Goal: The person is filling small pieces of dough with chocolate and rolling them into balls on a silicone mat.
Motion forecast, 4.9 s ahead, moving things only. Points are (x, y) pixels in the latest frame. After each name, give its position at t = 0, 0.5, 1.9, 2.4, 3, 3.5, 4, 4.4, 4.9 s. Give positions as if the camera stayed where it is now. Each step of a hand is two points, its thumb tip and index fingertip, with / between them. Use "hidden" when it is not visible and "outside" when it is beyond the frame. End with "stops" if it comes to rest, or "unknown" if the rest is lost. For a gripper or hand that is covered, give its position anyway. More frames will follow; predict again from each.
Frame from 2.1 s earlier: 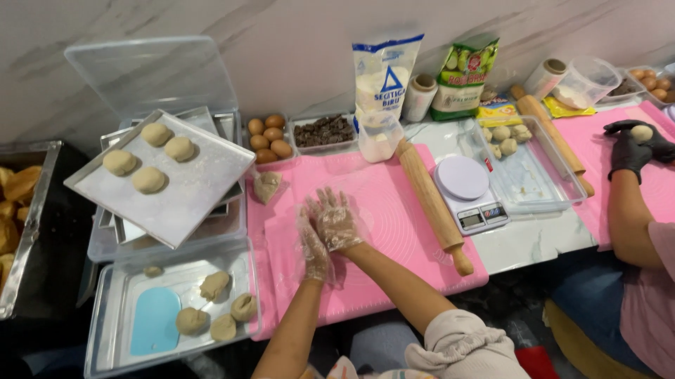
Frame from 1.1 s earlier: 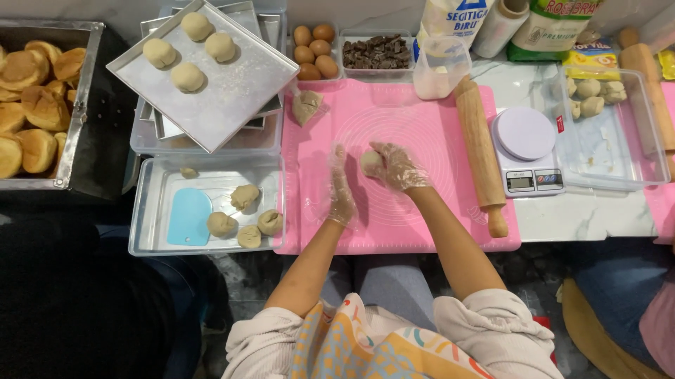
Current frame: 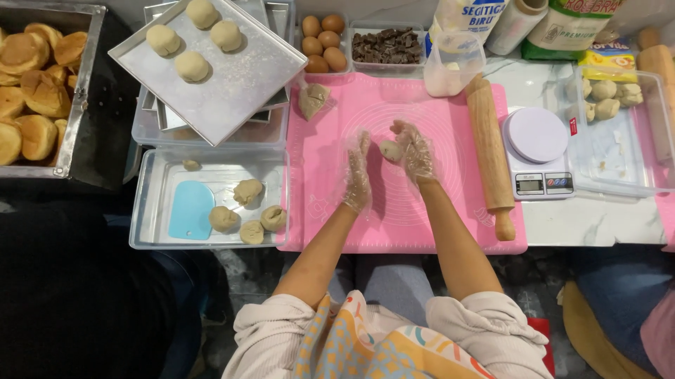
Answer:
pale dough ball: (391, 151) (389, 157) (384, 150) (378, 139) (370, 142) (366, 151) (371, 159) (377, 152) (377, 158)
left hand: (351, 147)/(365, 131) (390, 175)/(390, 155) (363, 142)/(362, 135) (386, 136)/(379, 124) (384, 149)/(374, 132) (383, 144)/(376, 134) (395, 141)/(398, 143) (370, 136)/(376, 145) (390, 152)/(389, 144)
right hand: (396, 135)/(392, 123) (401, 134)/(395, 124) (380, 157)/(386, 137) (373, 154)/(379, 119) (372, 151)/(371, 129) (348, 169)/(360, 139) (353, 167)/(369, 135) (353, 172)/(369, 141) (354, 173)/(364, 138)

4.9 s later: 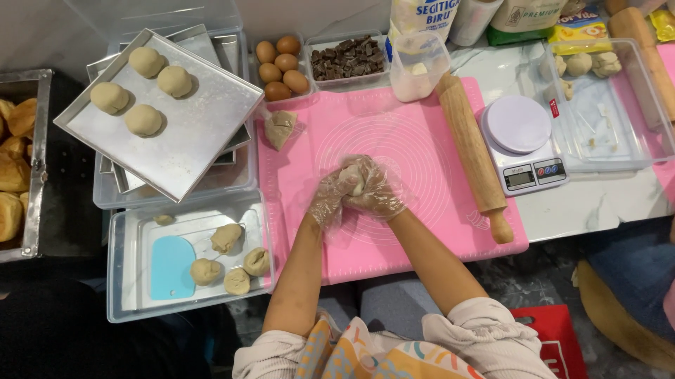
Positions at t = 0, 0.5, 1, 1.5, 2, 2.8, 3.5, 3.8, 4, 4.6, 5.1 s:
pale dough ball: (353, 181) (347, 184) (357, 180) (347, 173) (343, 169) (346, 175) (330, 182) (334, 185) (335, 187) (322, 181) (317, 178)
left hand: (365, 175)/(363, 164) (366, 184)/(361, 170) (357, 173)/(358, 173) (358, 176)/(353, 161) (339, 159)/(345, 159) (336, 164)/(350, 161) (331, 161)/(336, 166) (337, 157)/(348, 152) (342, 161)/(349, 155) (315, 165)/(321, 164) (321, 154)/(324, 144)
right hand: (333, 201)/(336, 162) (327, 207)/(335, 182) (338, 194)/(343, 165) (332, 196)/(336, 161) (335, 188)/(344, 154) (341, 193)/(337, 156) (341, 180)/(339, 168) (341, 184)/(335, 172) (339, 185)/(332, 172) (347, 176)/(346, 172) (319, 193)/(316, 167)

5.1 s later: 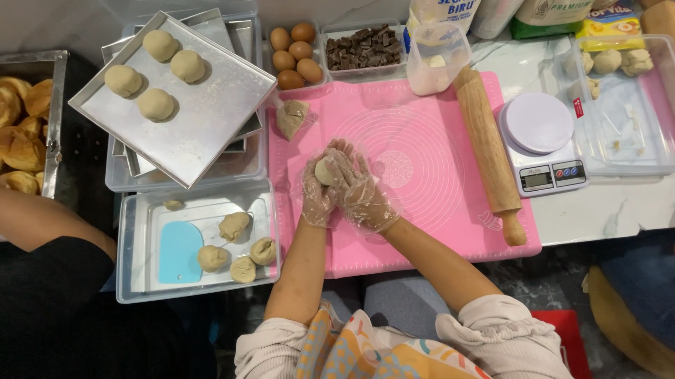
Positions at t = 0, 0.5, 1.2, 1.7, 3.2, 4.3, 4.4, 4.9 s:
pale dough ball: (327, 172) (327, 173) (324, 173) (324, 174) (341, 159) (341, 171) stops
left hand: (333, 148)/(336, 138) (334, 156)/(350, 145) (321, 151)/(332, 144) (323, 153)/(334, 143) (323, 152)/(342, 140) (335, 156)/(352, 154) (345, 157)/(359, 157) (342, 156)/(355, 159)
right hand: (328, 187)/(326, 160) (323, 196)/(322, 165) (327, 190)/(337, 150) (320, 201)/(323, 159) (339, 174)/(343, 151) (346, 186)/(344, 174) (347, 188)/(344, 174) (342, 187)/(338, 180)

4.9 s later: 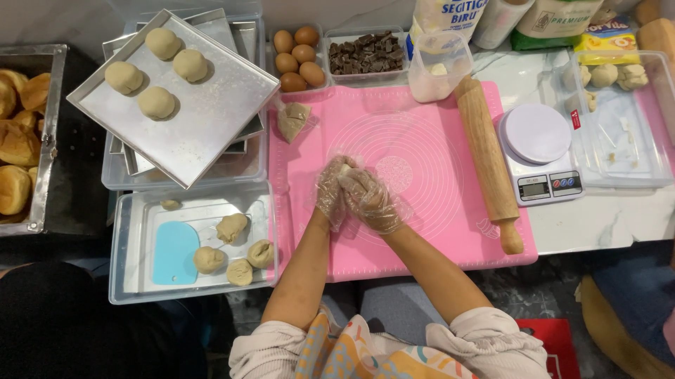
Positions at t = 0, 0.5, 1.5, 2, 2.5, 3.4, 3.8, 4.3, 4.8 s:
left hand: (344, 158)/(357, 162) (336, 159)/(346, 159) (341, 158)/(351, 165) (331, 154)/(338, 158) (352, 161)/(363, 168) (342, 161)/(361, 158) (356, 166)/(366, 167) (331, 152)/(339, 159) (325, 152)/(339, 155)

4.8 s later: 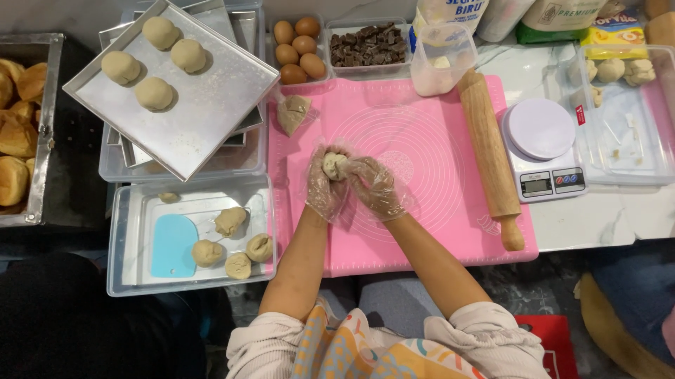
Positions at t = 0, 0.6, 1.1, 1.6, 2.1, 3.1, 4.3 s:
left hand: (325, 145)/(340, 149) (343, 151)/(346, 149) (337, 146)/(348, 144) (327, 148)/(351, 147) (343, 153)/(348, 156) (349, 164)/(359, 158) (325, 150)/(347, 146)

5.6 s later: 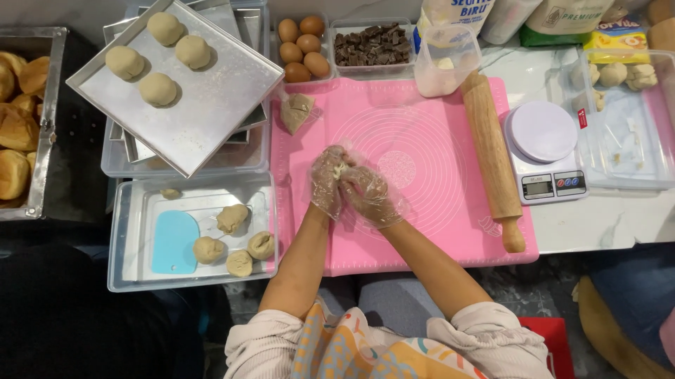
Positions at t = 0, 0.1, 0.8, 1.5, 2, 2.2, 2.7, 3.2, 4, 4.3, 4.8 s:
pale dough ball: (339, 169) (339, 167) (341, 170) (344, 166) (346, 166) (347, 165) (348, 160) (342, 163) (337, 164) (342, 165) (347, 164)
left hand: (342, 153)/(349, 151) (338, 151)/(347, 147) (325, 147)/(350, 141) (348, 153)/(359, 159) (350, 155)/(354, 148) (328, 146)/(353, 135) (339, 146)/(352, 143) (339, 152)/(358, 153) (333, 151)/(344, 149) (332, 151)/(344, 149) (347, 148)/(362, 148)
right hand: (338, 180)/(338, 177) (338, 179)/(341, 175) (341, 175)/(343, 163) (346, 173)/(349, 168) (350, 164)/(350, 160) (348, 170)/(352, 167) (346, 169)/(353, 160) (350, 172)/(352, 169) (342, 174)/(344, 165) (344, 173)/(344, 171) (350, 168)/(351, 164)

